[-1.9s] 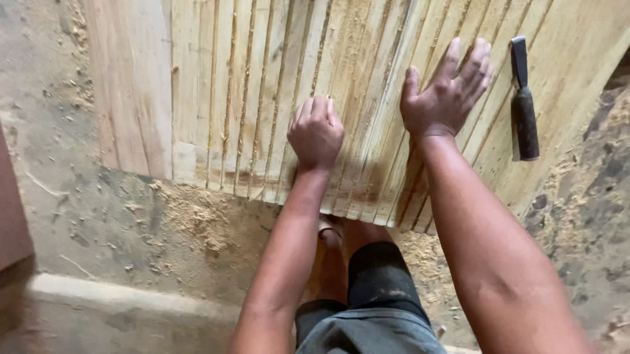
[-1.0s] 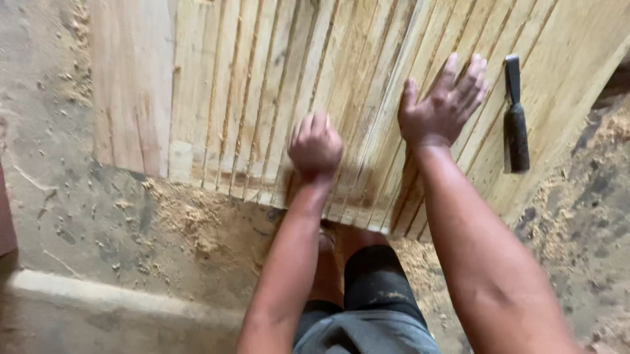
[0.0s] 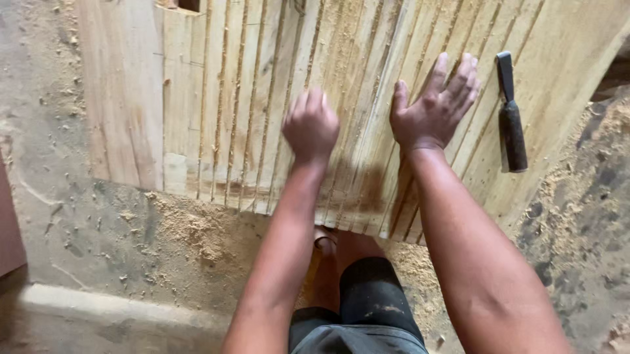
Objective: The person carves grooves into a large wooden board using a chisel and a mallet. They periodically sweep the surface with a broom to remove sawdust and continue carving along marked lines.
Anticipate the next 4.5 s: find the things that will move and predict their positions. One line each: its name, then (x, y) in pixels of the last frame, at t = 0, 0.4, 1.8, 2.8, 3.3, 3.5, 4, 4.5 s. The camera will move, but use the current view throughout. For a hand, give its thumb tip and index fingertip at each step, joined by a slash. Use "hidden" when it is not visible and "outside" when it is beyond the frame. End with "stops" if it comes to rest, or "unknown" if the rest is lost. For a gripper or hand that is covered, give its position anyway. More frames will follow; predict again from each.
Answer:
left hand: (316, 100)/(320, 99) (311, 131)/(315, 130) (329, 37)/(331, 38) (300, 193)/(297, 198) (303, 155)/(303, 157) (302, 173)/(302, 177) (307, 138)/(308, 140) (307, 97)/(307, 98)
right hand: (405, 75)/(450, 51) (408, 82)/(452, 56) (399, 90)/(445, 62) (379, 107)/(427, 86) (379, 105)/(425, 86) (377, 107)/(424, 86) (374, 108)/(421, 86) (368, 109)/(414, 85)

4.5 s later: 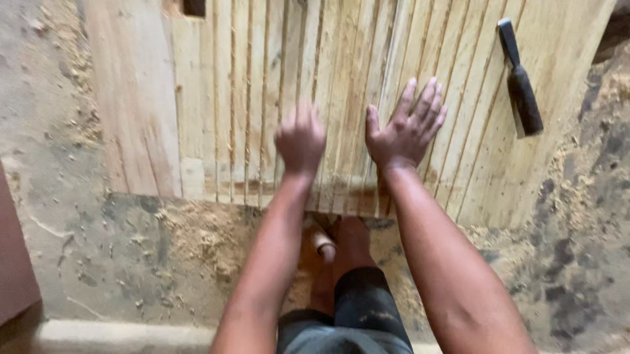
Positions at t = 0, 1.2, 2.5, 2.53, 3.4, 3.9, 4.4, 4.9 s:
left hand: (313, 96)/(313, 97) (319, 17)/(316, 16) (304, 82)/(307, 85) (304, 65)/(308, 70) (304, 80)/(310, 82) (300, 137)/(303, 134) (303, 135)/(304, 121) (304, 127)/(302, 121)

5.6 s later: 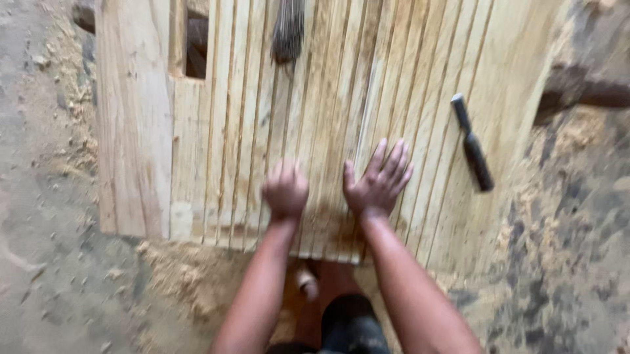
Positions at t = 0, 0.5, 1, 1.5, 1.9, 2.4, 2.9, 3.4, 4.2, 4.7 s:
stick broom: (288, 28) (288, 28) (288, 28) outside outside (369, 282) outside outside (103, 185) outside
left hand: (294, 166)/(296, 167) (288, 208)/(284, 200) (204, 228)/(204, 225) (277, 26)/(247, 20) (312, 71)/(309, 71) outside (166, 271)/(159, 265) (123, 214)/(120, 210) (104, 141)/(102, 139) (106, 135)/(104, 135)
right hand: (349, 163)/(387, 142) (352, 160)/(393, 136) (352, 166)/(384, 146) (334, 185)/(357, 172) (299, 205)/(333, 189) (318, 297)/(345, 288) outside outside unknown

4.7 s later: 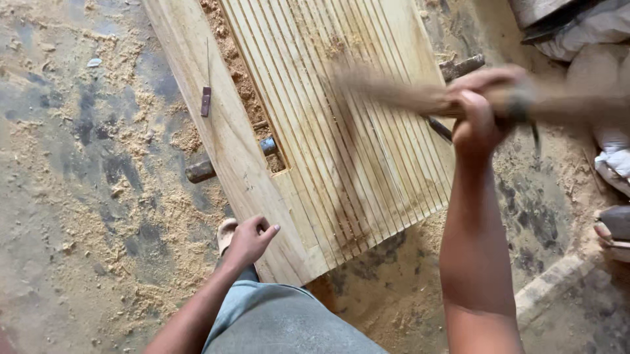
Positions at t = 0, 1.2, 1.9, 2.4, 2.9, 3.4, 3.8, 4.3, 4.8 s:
stick broom: (487, 103) (513, 72) (540, 136) (522, 140) (511, 151) (464, 154) (490, 147) (519, 159) (534, 119)
left hand: (277, 229)/(266, 233) (276, 232)/(265, 236) (284, 234)/(272, 239) (286, 234)/(274, 238) (291, 237)/(278, 240) (291, 242)/(278, 245) (287, 241)/(274, 243) (288, 253)/(279, 256) (295, 254)/(284, 260)
right hand: (476, 88)/(478, 87) (527, 54)/(531, 54) (527, 119)/(529, 118) (560, 140)/(565, 142) (503, 145)/(507, 146) (455, 144)/(457, 147) (478, 134)/(482, 145) (472, 146)/(475, 149) (509, 115)/(515, 117)

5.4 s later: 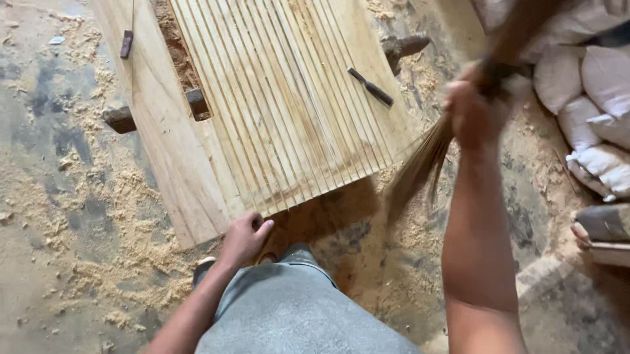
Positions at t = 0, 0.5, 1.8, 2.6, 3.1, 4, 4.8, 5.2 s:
stick broom: (472, 96) (524, 108) (463, 85) (454, 116) (436, 134) (394, 53) (424, 117) (396, 22)
left hand: (271, 217)/(259, 220) (273, 215)/(261, 218) (290, 210)/(276, 215) (295, 210)/(283, 214) (296, 207)/(287, 214) (300, 208)/(291, 215) (300, 214)/(293, 217) (312, 218)/(304, 226)
right hand: (458, 74)/(462, 84) (507, 91)/(514, 87) (512, 71)/(519, 58) (496, 84)/(501, 74) (477, 101)/(475, 89) (480, 43)/(464, 57) (513, 27)/(495, 29) outside

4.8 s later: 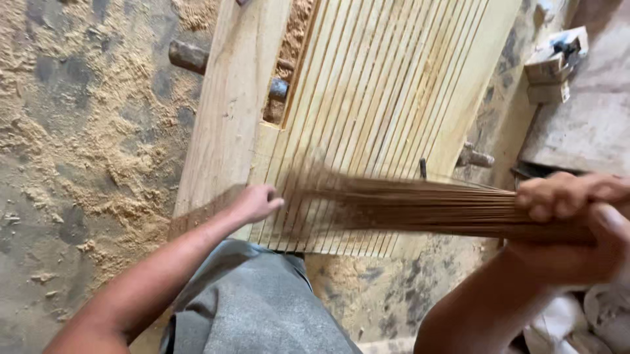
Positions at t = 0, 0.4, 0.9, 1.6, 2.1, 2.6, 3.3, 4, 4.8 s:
stick broom: (482, 209) (502, 120) (475, 52) (428, 43) (451, 74) (463, 26) outside (488, 79) outside
left hand: (283, 206)/(273, 204) (290, 215)/(276, 218) (319, 230)/(308, 230) (328, 223)/(318, 225) (338, 223)/(328, 226) (336, 220)/(326, 222) (334, 221)/(323, 220) (342, 220)/(331, 221) (344, 219)/(331, 213)
right hand: (609, 197)/(594, 189) outside/(614, 154) (597, 43)/(617, 24) outside (516, 28)/(532, 7) outside outside (598, 7)/(588, 13) outside

